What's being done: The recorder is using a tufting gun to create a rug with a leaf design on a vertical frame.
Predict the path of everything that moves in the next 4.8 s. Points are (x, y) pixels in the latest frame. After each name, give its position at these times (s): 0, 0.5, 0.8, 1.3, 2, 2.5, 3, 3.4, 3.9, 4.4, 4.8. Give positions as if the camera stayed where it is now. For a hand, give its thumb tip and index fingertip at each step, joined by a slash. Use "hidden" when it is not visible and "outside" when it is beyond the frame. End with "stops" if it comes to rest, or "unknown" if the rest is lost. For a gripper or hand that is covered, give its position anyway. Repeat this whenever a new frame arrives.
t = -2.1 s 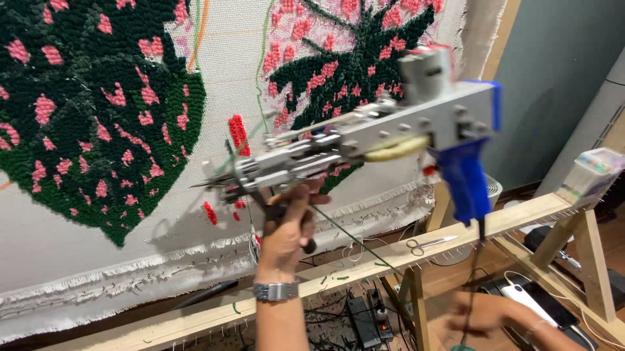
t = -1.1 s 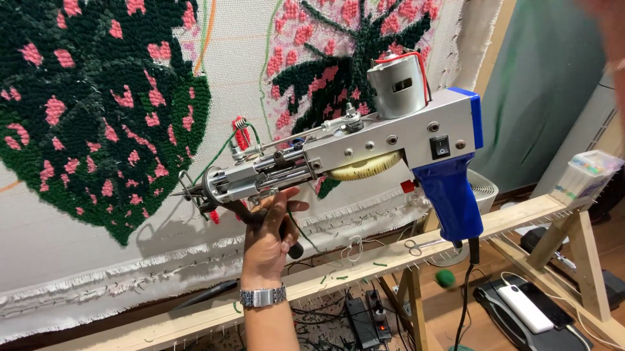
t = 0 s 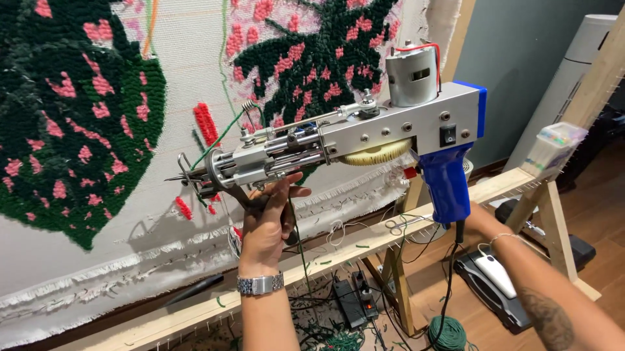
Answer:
silver and blue tufting gun: (369, 135) (385, 137) (389, 138) (398, 141) (405, 156) (413, 158) (416, 161) (422, 164) (445, 174) (445, 178) (445, 184)
green yarn strand: (302, 253) (310, 251) (310, 250) (316, 236) (328, 236) (340, 240) (343, 240) (346, 241) (358, 241) (363, 241) (370, 242)
left hand: (284, 183)/(297, 182) (295, 184)/(308, 181) (298, 183)/(309, 182) (309, 184)/(317, 179) (334, 186)/(345, 183) (349, 207)/(357, 203) (360, 203)/(363, 200) (354, 204)/(366, 203) (369, 189)/(373, 199) (373, 203)/(377, 207) (376, 212)/(378, 218)
right hand: (438, 217)/(438, 208) (434, 217)/(440, 220) (467, 201)/(457, 211) (475, 156)/(435, 172) (460, 196)/(437, 201) (472, 198)/(441, 200) (477, 202)/(442, 202) (484, 206)/(446, 205) (505, 231)/(476, 220) (503, 236)/(480, 228) (504, 244)/(488, 236)

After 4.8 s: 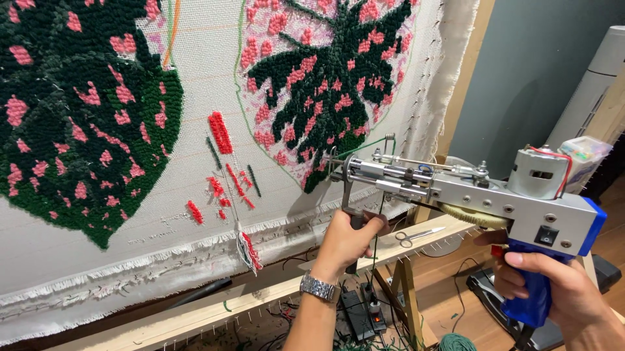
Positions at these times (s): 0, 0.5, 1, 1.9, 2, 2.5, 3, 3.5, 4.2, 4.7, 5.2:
silver and blue tufting gun: (452, 193) (441, 197) (425, 195) (406, 193) (411, 190) (449, 208) (465, 214) (488, 215) (481, 207) (475, 205) (444, 203)
green yarn strand: (375, 249) (372, 248) (361, 250) (338, 246) (336, 250) (383, 245) (392, 252) (393, 259) (395, 256) (389, 252) (375, 249)
left hand: (381, 219)/(384, 225) (380, 221)/(379, 233) (364, 213)/(367, 216) (354, 204)/(358, 203) (358, 203)/(361, 203) (384, 219)/(386, 205) (395, 226)/(402, 210) (401, 237)/(408, 241) (410, 228)/(411, 232) (394, 228)/(405, 232) (378, 234)/(385, 239)
right hand: (513, 256)/(497, 247) (500, 258)/(492, 257) (471, 259)/(470, 259) (448, 260)/(438, 256) (452, 260)/(441, 256) (504, 282)/(497, 271) (524, 294)/(515, 271) (550, 298)/(517, 274) (547, 286)/(516, 266) (536, 285)/(501, 259) (502, 277)/(479, 254)

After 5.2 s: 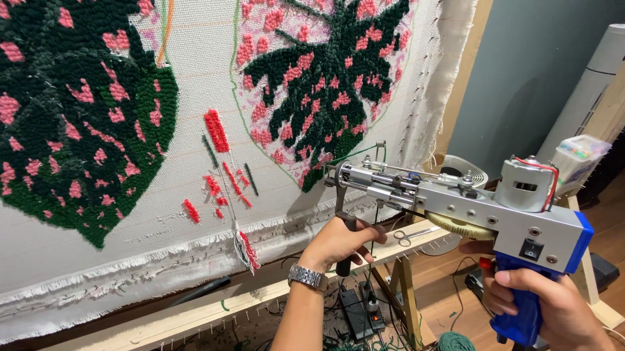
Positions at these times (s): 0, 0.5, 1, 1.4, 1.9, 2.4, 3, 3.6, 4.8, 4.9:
silver and blue tufting gun: (441, 202) (435, 198) (410, 194) (400, 195) (408, 191) (451, 207) (469, 201) (465, 201) (455, 204) (456, 204)
green yarn strand: (372, 249) (369, 248) (355, 243) (355, 243) (366, 243) (385, 252) (381, 248) stops
left hand: (375, 233)/(382, 238) (374, 225)/(379, 229) (363, 202)/(363, 214) (362, 201)/(359, 205) (358, 202)/(363, 195) (384, 214)/(387, 206) (389, 223)/(398, 223) (387, 227)/(393, 232) stops
right hand: (498, 276)/(476, 253) (491, 272)/(469, 250) (457, 264)/(460, 268) (448, 268)/(437, 260) (460, 268)/(452, 261) (507, 289)/(502, 276) (530, 283)/(501, 260) (527, 283)/(495, 263) (516, 286)/(492, 263) (517, 287)/(491, 262)

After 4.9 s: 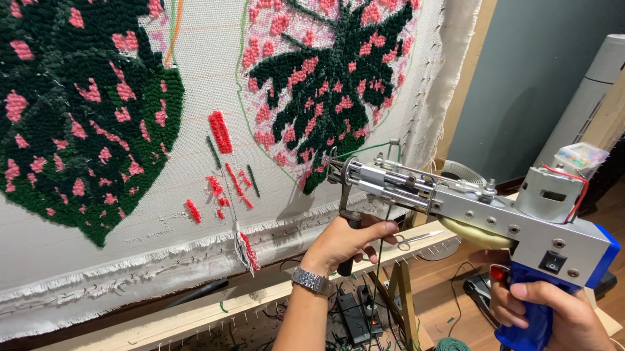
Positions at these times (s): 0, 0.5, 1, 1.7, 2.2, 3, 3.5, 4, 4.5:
silver and blue tufting gun: (457, 207) (458, 207) (458, 206) (431, 200) (401, 197) (409, 192) (426, 190) (465, 210) (477, 200)
green yarn strand: (381, 251) (382, 251) (383, 250) (369, 246) (354, 247) (373, 245) (384, 244) (396, 244) (386, 243)
left hand: (389, 227)/(392, 230) (390, 225)/(396, 233) (389, 227)/(397, 230) (375, 215)/(380, 221) (356, 198)/(359, 205) (358, 192)/(359, 196) (368, 190)/(368, 192) (397, 208)/(388, 197) (388, 207)/(401, 207)
right hand: (516, 289)/(491, 265) (519, 288)/(496, 268) (520, 288)/(500, 264) (486, 278)/(471, 262) (442, 273)/(445, 272) (451, 270)/(440, 258) (474, 272)/(466, 258) (527, 301)/(508, 277) (544, 285)/(504, 256)

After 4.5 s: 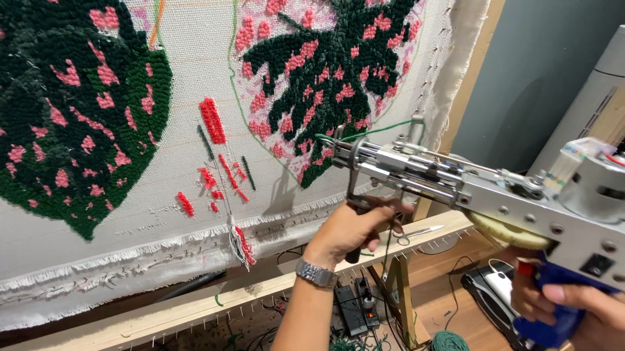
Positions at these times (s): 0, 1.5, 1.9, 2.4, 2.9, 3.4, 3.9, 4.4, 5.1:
silver and blue tufting gun: (486, 200) (365, 95) (376, 158) (370, 256) (372, 268) (373, 262) (374, 261) (375, 258) (376, 256)
small metal scissors: (415, 233) (418, 238) (412, 209) (398, 137) (377, 142) (371, 142) (367, 142) (372, 142) (375, 143)
green yarn strand: (389, 244) (310, 240) (301, 243) (304, 253) (309, 257) (321, 248) stops
left hand: (392, 206)/(405, 206) (280, 164)/(300, 159) (292, 182)/(299, 187) (269, 197)/(293, 168) (315, 226)/(309, 176) (316, 209)/(314, 163) (316, 205)/(317, 162) (329, 207)/(317, 159) (332, 212)/(321, 165)
right hand: (554, 290)/(511, 258) (433, 231)/(430, 228) (436, 233)/(437, 226) (377, 141)/(367, 138) (352, 145)/(347, 139) (348, 144)/(344, 136) (344, 144)/(341, 137) (348, 144)/(345, 138) (352, 144)/(348, 139)

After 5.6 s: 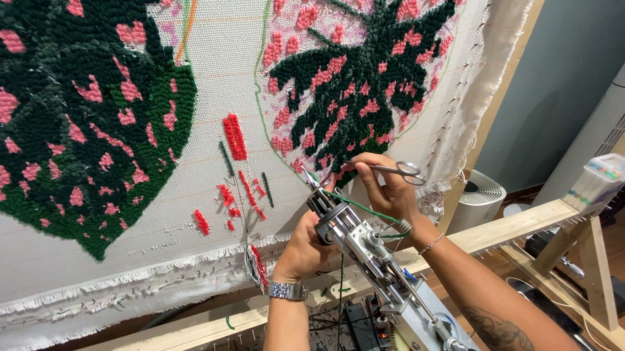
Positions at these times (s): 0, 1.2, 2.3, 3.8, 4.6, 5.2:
small metal scissors: (389, 170) (402, 172) (388, 166) (403, 157) (401, 158) (396, 164)
left hand: (342, 238)/(336, 215) (355, 241)/(339, 188) (344, 233)/(346, 204) (350, 241)/(335, 184) (350, 252)/(336, 185) (345, 229)/(335, 181)
right hand: (361, 167)/(357, 160) (375, 170)/(370, 163) (361, 166)/(356, 160) (384, 157)/(372, 157) (378, 158)/(367, 156) (374, 162)/(364, 158)

